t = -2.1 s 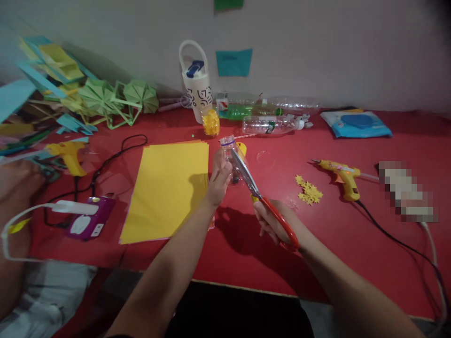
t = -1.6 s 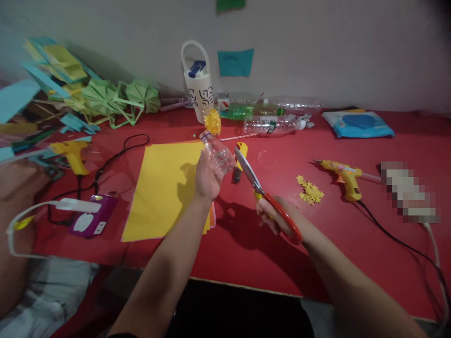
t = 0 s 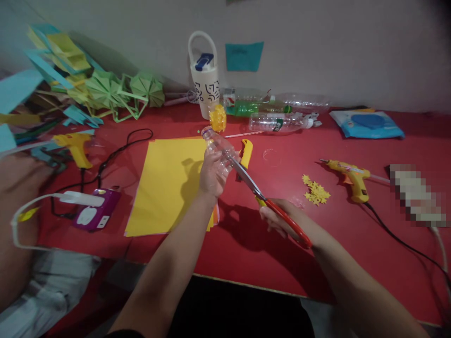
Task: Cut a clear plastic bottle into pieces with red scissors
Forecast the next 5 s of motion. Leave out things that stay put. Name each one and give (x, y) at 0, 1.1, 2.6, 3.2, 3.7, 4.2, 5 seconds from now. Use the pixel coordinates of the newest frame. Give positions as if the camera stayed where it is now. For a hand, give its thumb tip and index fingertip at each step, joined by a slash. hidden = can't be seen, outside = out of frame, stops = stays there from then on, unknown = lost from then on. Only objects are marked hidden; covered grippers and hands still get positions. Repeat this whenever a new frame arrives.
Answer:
clear plastic bottle top section: (221, 150) (222, 151) (224, 150) (223, 151) (227, 152) (229, 153) (232, 153)
left hand: (222, 151)/(220, 139) (227, 151)/(221, 143) (210, 143)/(229, 142) (209, 143)/(228, 145) (212, 142)/(230, 142) (217, 141)/(232, 144) (224, 142)/(234, 144)

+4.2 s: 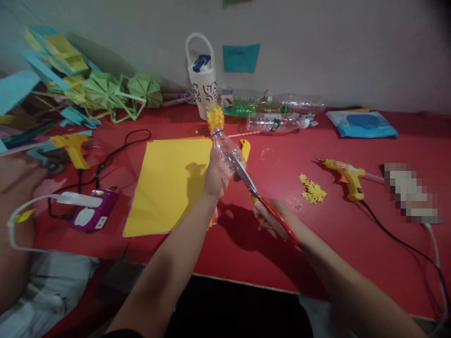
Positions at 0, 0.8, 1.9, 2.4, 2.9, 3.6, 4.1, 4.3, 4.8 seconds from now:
red-handled scissors: (258, 196) (259, 195) (260, 194) (261, 193) (261, 193) (263, 194) (265, 190) (271, 185) (265, 188)
left hand: (215, 141)/(230, 144) (222, 142)/(231, 144) (228, 145)/(237, 146) (232, 148)/(240, 143) (229, 146)/(238, 143) (233, 149)/(239, 146) (213, 142)/(226, 141) (222, 146)/(226, 142) (223, 146)/(230, 146)
right hand: (246, 200)/(259, 217) (248, 200)/(261, 217) (248, 197)/(262, 216) (255, 195)/(260, 215) (253, 195)/(260, 216) (252, 197)/(265, 218) (259, 193)/(260, 213) (259, 190)/(267, 205) (249, 192)/(266, 200)

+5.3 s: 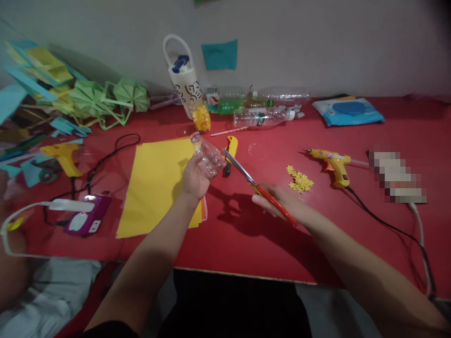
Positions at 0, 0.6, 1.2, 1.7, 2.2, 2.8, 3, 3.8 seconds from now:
red-handled scissors: (256, 187) (252, 196) (251, 196) stops
left hand: (202, 152)/(206, 148) (200, 154)/(202, 148) (206, 152)/(205, 151) (211, 154)/(207, 155) (211, 155)/(207, 152) (184, 145)/(205, 143) (171, 140)/(207, 140) (193, 141)/(208, 144)
right hand: (244, 199)/(264, 204) (241, 210)/(262, 214) (241, 206)/(261, 214) (236, 206)/(256, 212) (237, 201)/(254, 214) (234, 206)/(254, 215) (236, 202)/(253, 213) (238, 204)/(254, 216)

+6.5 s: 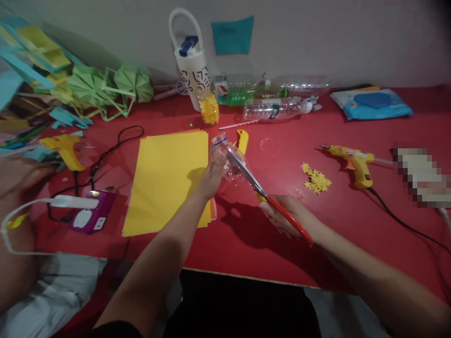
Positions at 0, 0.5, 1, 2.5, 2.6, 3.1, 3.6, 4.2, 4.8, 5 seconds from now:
clear plastic bottle top section: hidden hidden (226, 155) (212, 154) stops
right hand: (249, 206)/(272, 216) (250, 204)/(274, 217) (252, 201)/(266, 217) (257, 210)/(276, 216) (255, 211)/(275, 218) (252, 215)/(272, 221) (254, 212)/(271, 222) (255, 212)/(271, 222) (248, 210)/(271, 220) (250, 210)/(270, 220)

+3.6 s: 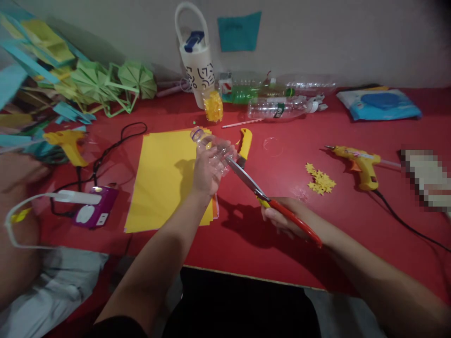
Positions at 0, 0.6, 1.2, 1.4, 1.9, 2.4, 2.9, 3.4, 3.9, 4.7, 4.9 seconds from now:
clear plastic bottle top section: (214, 151) (216, 151) (216, 152) (215, 152) (216, 151) (219, 151) (218, 151) (220, 151) (220, 152) stops
left hand: (217, 147)/(213, 140) (220, 147)/(214, 140) (220, 146)/(213, 138) (220, 146)/(213, 136) (224, 150)/(215, 136) (225, 150)/(218, 138) (224, 149)/(217, 135) (216, 146)/(223, 129) (208, 132)/(222, 139) (210, 136)/(223, 140) (214, 137)/(225, 140)

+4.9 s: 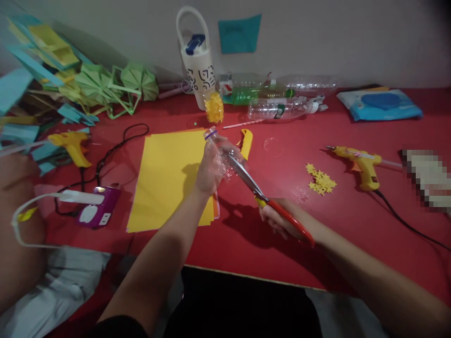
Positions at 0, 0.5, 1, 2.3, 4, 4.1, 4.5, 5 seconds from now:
clear plastic bottle top section: (224, 153) (224, 154) (226, 156) (231, 158) hidden hidden (221, 149) (216, 150)
red-handled scissors: (265, 199) (265, 199) (264, 197) (266, 197) (269, 197) (268, 197) (271, 195) (279, 195)
left hand: (214, 138)/(225, 141) (215, 137)/(225, 142) (219, 139)/(226, 143) (232, 147)/(237, 150) unknown
right hand: (253, 208)/(268, 220) (253, 208)/(274, 218) (252, 206)/(269, 218) (253, 205)/(268, 219) (252, 206)/(274, 218) (252, 204)/(272, 216) (256, 204)/(272, 216) (265, 208)/(281, 214)

